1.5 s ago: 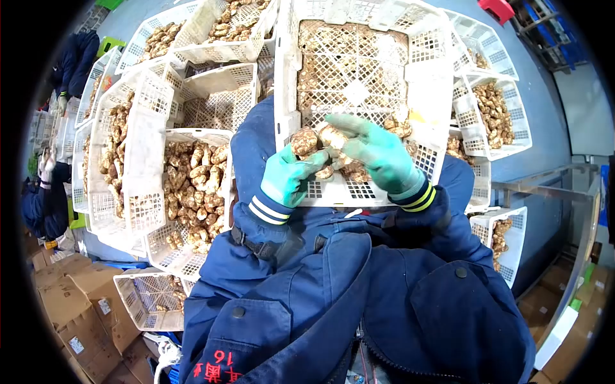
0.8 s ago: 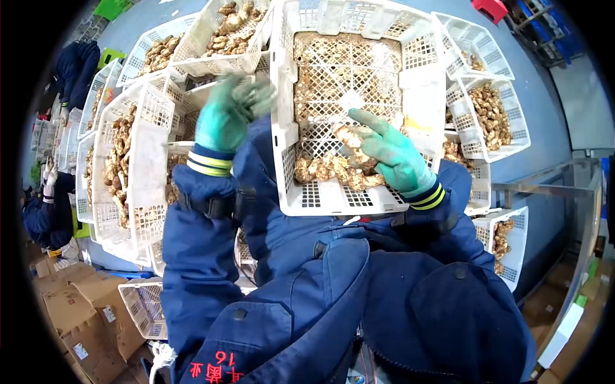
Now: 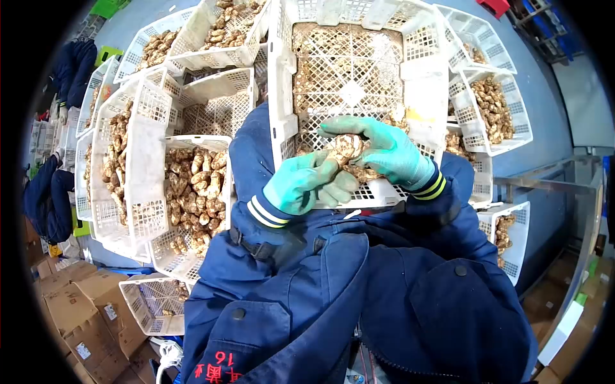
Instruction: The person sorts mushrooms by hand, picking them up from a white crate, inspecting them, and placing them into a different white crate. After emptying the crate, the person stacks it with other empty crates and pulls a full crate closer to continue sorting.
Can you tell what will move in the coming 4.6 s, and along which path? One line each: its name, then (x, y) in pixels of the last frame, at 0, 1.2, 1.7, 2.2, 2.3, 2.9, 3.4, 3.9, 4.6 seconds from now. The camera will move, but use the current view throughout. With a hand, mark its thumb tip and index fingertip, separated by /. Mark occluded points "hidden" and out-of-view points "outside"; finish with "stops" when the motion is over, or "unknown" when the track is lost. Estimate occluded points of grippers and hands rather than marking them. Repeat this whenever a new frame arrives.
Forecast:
mottled brown mushroom: (343, 151) (241, 122) hidden hidden hidden hidden hidden hidden hidden
brown mushroom with pale stem: hidden (376, 129) (364, 123) (319, 147) (319, 144) (328, 142) hidden hidden hidden
left hand: (325, 156)/(344, 156) (232, 138)/(257, 118) (315, 137)/(348, 146) (286, 135)/(319, 115) (286, 136)/(317, 116) (308, 155)/(319, 146) (252, 127)/(286, 124) (319, 147)/(349, 155) (306, 150)/(339, 153)
right hand: (361, 160)/(331, 123) (384, 121)/(390, 110) (376, 121)/(359, 92) (334, 147)/(320, 118) (324, 162)/(319, 118) (346, 145)/(321, 114) (364, 150)/(363, 138) (369, 135)/(338, 119) (360, 125)/(331, 108)

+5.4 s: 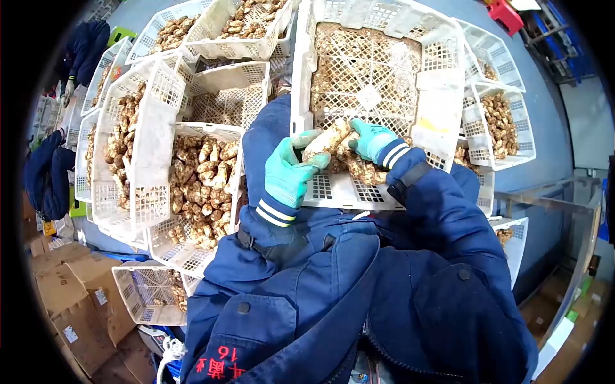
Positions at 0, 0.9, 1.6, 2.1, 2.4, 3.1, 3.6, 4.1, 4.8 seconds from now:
slender tan mushroom: hidden hidden (317, 153) (311, 150) (289, 146) (271, 139) hidden hidden hidden
stubby pale mushroom: hidden hidden hidden hidden (343, 126) (355, 129) (335, 134) (321, 137) (300, 141)
left hand: (326, 155)/(316, 134) (213, 169)/(244, 155) (310, 156)/(333, 137) (319, 161)/(314, 135) (297, 155)/(295, 130) (268, 131)/(279, 122) (336, 144)/(336, 122) (307, 137)/(334, 120) (312, 157)/(304, 116)
right hand: (351, 141)/(353, 126) (353, 134)/(352, 130) (368, 136)/(362, 124) (333, 146)/(329, 134) (341, 129)/(339, 121) (358, 141)/(347, 119) (345, 153)/(342, 112) (347, 170)/(344, 156) (344, 176)/(340, 165)

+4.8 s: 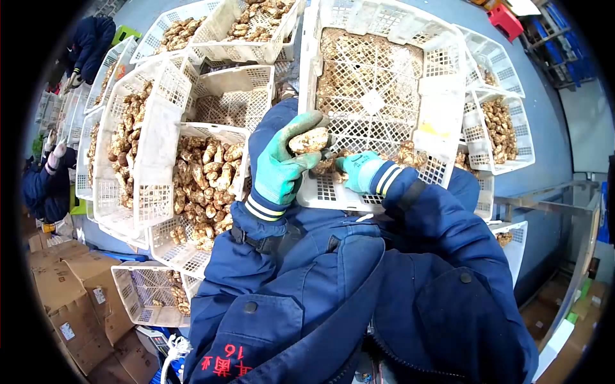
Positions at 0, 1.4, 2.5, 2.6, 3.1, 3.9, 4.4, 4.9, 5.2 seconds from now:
long dark-capped mushroom: (327, 165) (317, 135) (322, 141) (329, 140) (339, 133) (185, 107) hidden hidden hidden
curved white-stemmed mushroom: hidden hidden hidden hidden hidden hidden (336, 164) (354, 144) (331, 144)
left hand: (321, 157)/(313, 118) (327, 155)/(340, 141) (328, 156)/(312, 121) (338, 160)/(319, 123) (327, 173)/(336, 170) (180, 125)/(210, 110) (285, 141)/(310, 139) (323, 148)/(346, 151) (323, 157)/(327, 150)
right hand: (348, 178)/(344, 168) (367, 145)/(348, 135) (336, 144)/(324, 115) (339, 137)/(330, 112) (347, 153)/(336, 144) (369, 148)/(364, 134) (347, 162)/(341, 155) (372, 125)/(344, 119) (347, 130)/(338, 120)

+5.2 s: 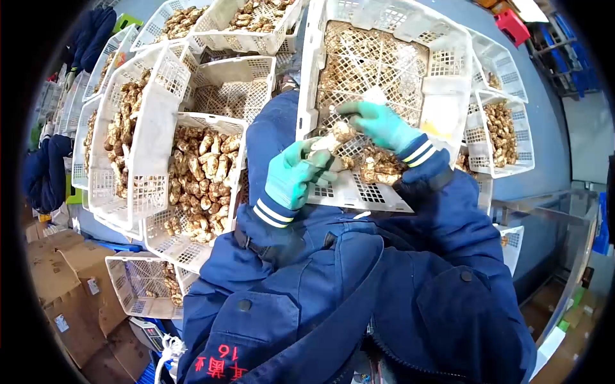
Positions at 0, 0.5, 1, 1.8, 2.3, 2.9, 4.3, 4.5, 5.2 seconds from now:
curved white-stemmed mushroom: (332, 139) (125, 117) hidden hidden hidden hidden hidden hidden hidden
thick tan mushroom: hidden (322, 157) (346, 150) (282, 139) (146, 99) hidden hidden hidden hidden
plump mottled mushroom: hidden hidden hidden (321, 159) (342, 134) (325, 135) hidden hidden hidden
brown-capped white mushroom: hidden hidden hidden hidden (330, 167) (330, 167) (316, 160) (324, 147) (302, 156)
left hand: (322, 153)/(327, 146) (146, 133)/(186, 105) (329, 168)/(336, 156) (267, 144)/(298, 127) (132, 122)/(163, 91) (315, 144)/(319, 137) (234, 140)/(272, 131) (257, 142)/(289, 134) (281, 133)/(327, 124)
right hand: (348, 126)/(339, 115) (335, 167)/(334, 157) (361, 134)/(340, 131) (333, 161)/(328, 148) (363, 141)/(347, 131) (339, 136)/(327, 109) (322, 170)/(324, 161) (329, 152)/(319, 136) (369, 170)/(361, 150)

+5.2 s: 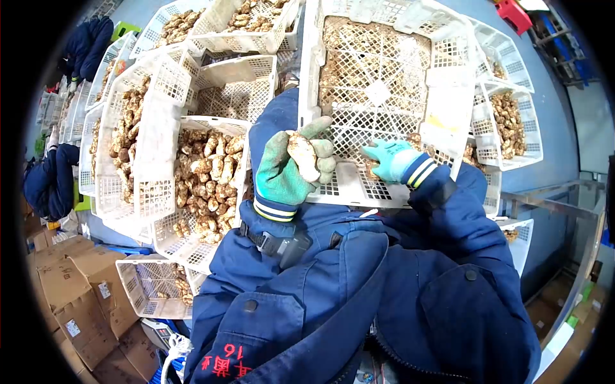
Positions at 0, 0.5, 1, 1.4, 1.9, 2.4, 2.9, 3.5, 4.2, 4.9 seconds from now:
brown-capped white mushroom: (303, 156) (254, 148) hidden hidden hidden hidden hidden hidden hidden hidden
large pale mushroom: hidden (377, 168) (374, 172) (375, 167) (378, 159) (351, 156) (355, 143) (356, 149) hidden hidden
long tan mushroom: hidden hidden hidden hidden hidden hidden hidden hidden (368, 152) (350, 163)
left hand: (279, 135)/(327, 123) (259, 141)/(264, 123) (157, 179)/(158, 170) (215, 154)/(201, 139) (222, 214)/(209, 201) (245, 171)/(269, 168) (356, 166)/(344, 137) (342, 169)/(349, 158) (302, 140)/(320, 137) (335, 171)/(343, 144)
right hand: (374, 166)/(365, 147) (384, 181)/(377, 164) (375, 181)/(364, 167) (379, 175)/(370, 169) (379, 156)/(371, 142) (371, 155)/(359, 149) (380, 149)/(365, 125) (372, 134)/(358, 120) (379, 154)/(377, 142) (366, 144)/(357, 118)

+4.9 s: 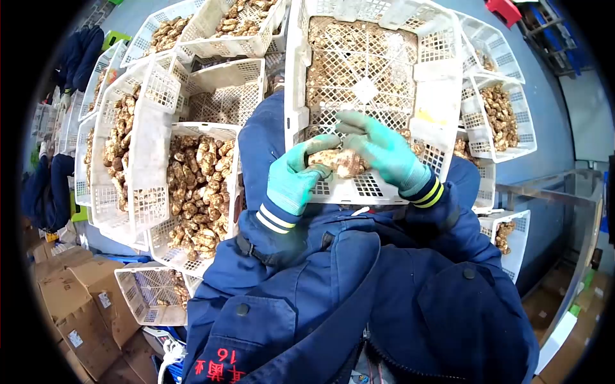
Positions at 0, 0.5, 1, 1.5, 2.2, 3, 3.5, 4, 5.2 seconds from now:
long tan mushroom: (336, 161) (323, 152) hidden hidden hidden hidden hidden hidden hidden
broad dark-capped mushroom: hidden (364, 160) (359, 161) (350, 137) (324, 137) hidden hidden hidden hidden
straight cream and brown mushroom: hidden hidden hidden hidden (356, 164) (329, 132) (365, 129) (522, 103) hidden
small brown mushroom: hidden hidden hidden hidden hidden hidden (351, 156) (351, 156) (320, 140)
left hand: (323, 170)/(330, 142) (306, 157)/(314, 144) (265, 134)/(287, 131) (343, 156)/(340, 117) (314, 141)/(328, 132) (344, 159)/(317, 116) (290, 135)/(285, 116) (304, 135)/(301, 118) (317, 155)/(337, 156)
right hand: (352, 141)/(342, 116) (372, 135)/(372, 125) (379, 152)/(372, 145) (369, 165)/(356, 150) (354, 151)/(348, 142) (348, 146)/(337, 134) (371, 135)/(348, 139) (394, 130)/(378, 114) (390, 122)/(391, 114)

